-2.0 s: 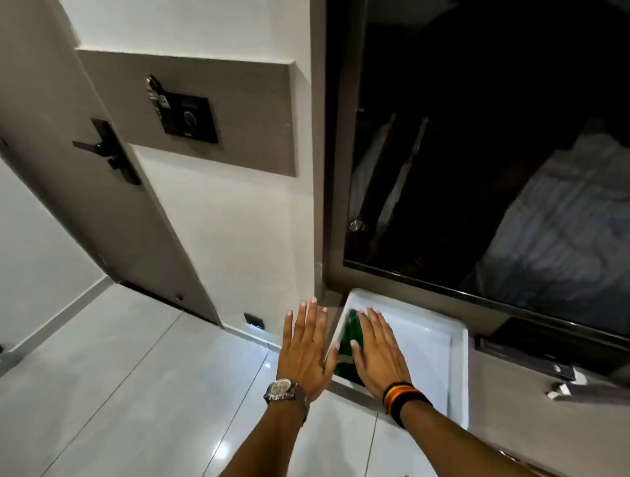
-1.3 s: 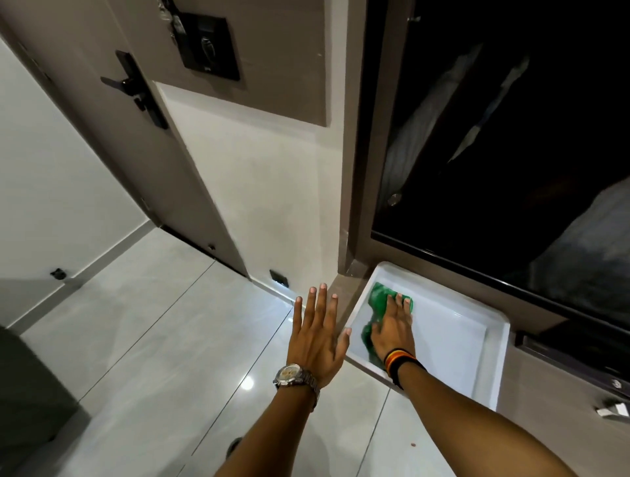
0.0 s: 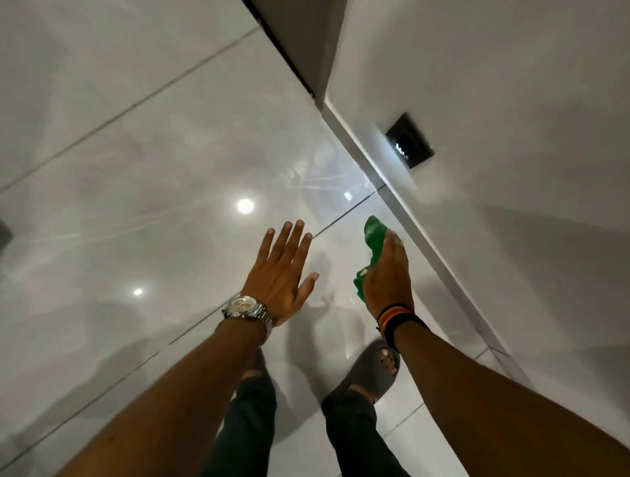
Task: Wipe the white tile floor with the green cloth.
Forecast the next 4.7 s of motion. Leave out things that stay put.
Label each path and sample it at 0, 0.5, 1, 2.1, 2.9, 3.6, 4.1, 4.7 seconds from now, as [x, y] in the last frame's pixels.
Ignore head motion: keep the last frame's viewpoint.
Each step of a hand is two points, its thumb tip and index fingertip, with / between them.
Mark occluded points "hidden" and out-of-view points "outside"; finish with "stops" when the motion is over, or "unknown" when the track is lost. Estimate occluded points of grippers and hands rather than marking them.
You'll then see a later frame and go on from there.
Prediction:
green cloth: [372, 256] [365, 250] [389, 235] [358, 191] [343, 168] [357, 210] [327, 161] [315, 139]
left hand: [316, 272]/[307, 234] [301, 235]/[292, 208] [297, 220]/[290, 194] stops
right hand: [375, 270]/[386, 231] [345, 242]/[364, 227] [375, 231]/[380, 213] [348, 189]/[349, 170] [344, 172]/[334, 149] [345, 210]/[347, 189] [316, 162]/[314, 140] [311, 139]/[302, 118]

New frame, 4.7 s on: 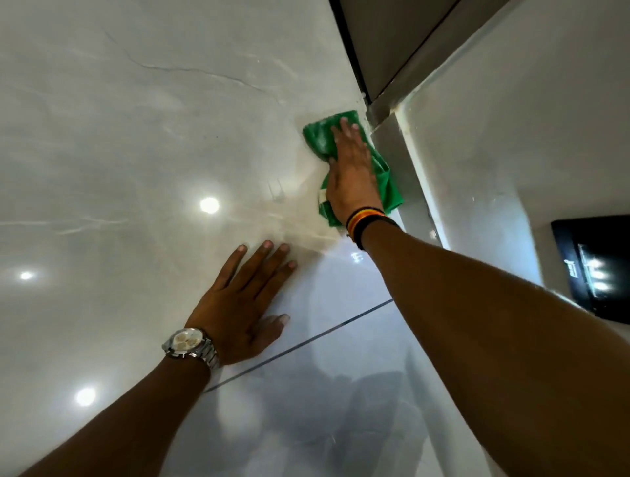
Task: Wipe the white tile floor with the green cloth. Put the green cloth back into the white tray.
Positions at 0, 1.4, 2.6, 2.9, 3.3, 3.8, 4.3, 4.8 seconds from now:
green cloth: [350, 169] [415, 328] [324, 164] [334, 121] [407, 292] [396, 261] [463, 436] outside
left hand: [282, 308]/[286, 257] [279, 301]/[285, 255] [278, 302]/[289, 257] [278, 301]/[287, 257] [276, 300]/[286, 256] [279, 303]/[289, 259] [294, 410]/[293, 354] unknown
right hand: [343, 167]/[340, 127] [401, 327]/[412, 292] [304, 166]/[296, 130] [309, 106]/[320, 74] [389, 292]/[397, 262] [374, 261]/[386, 229] [442, 441]/[454, 403] outside

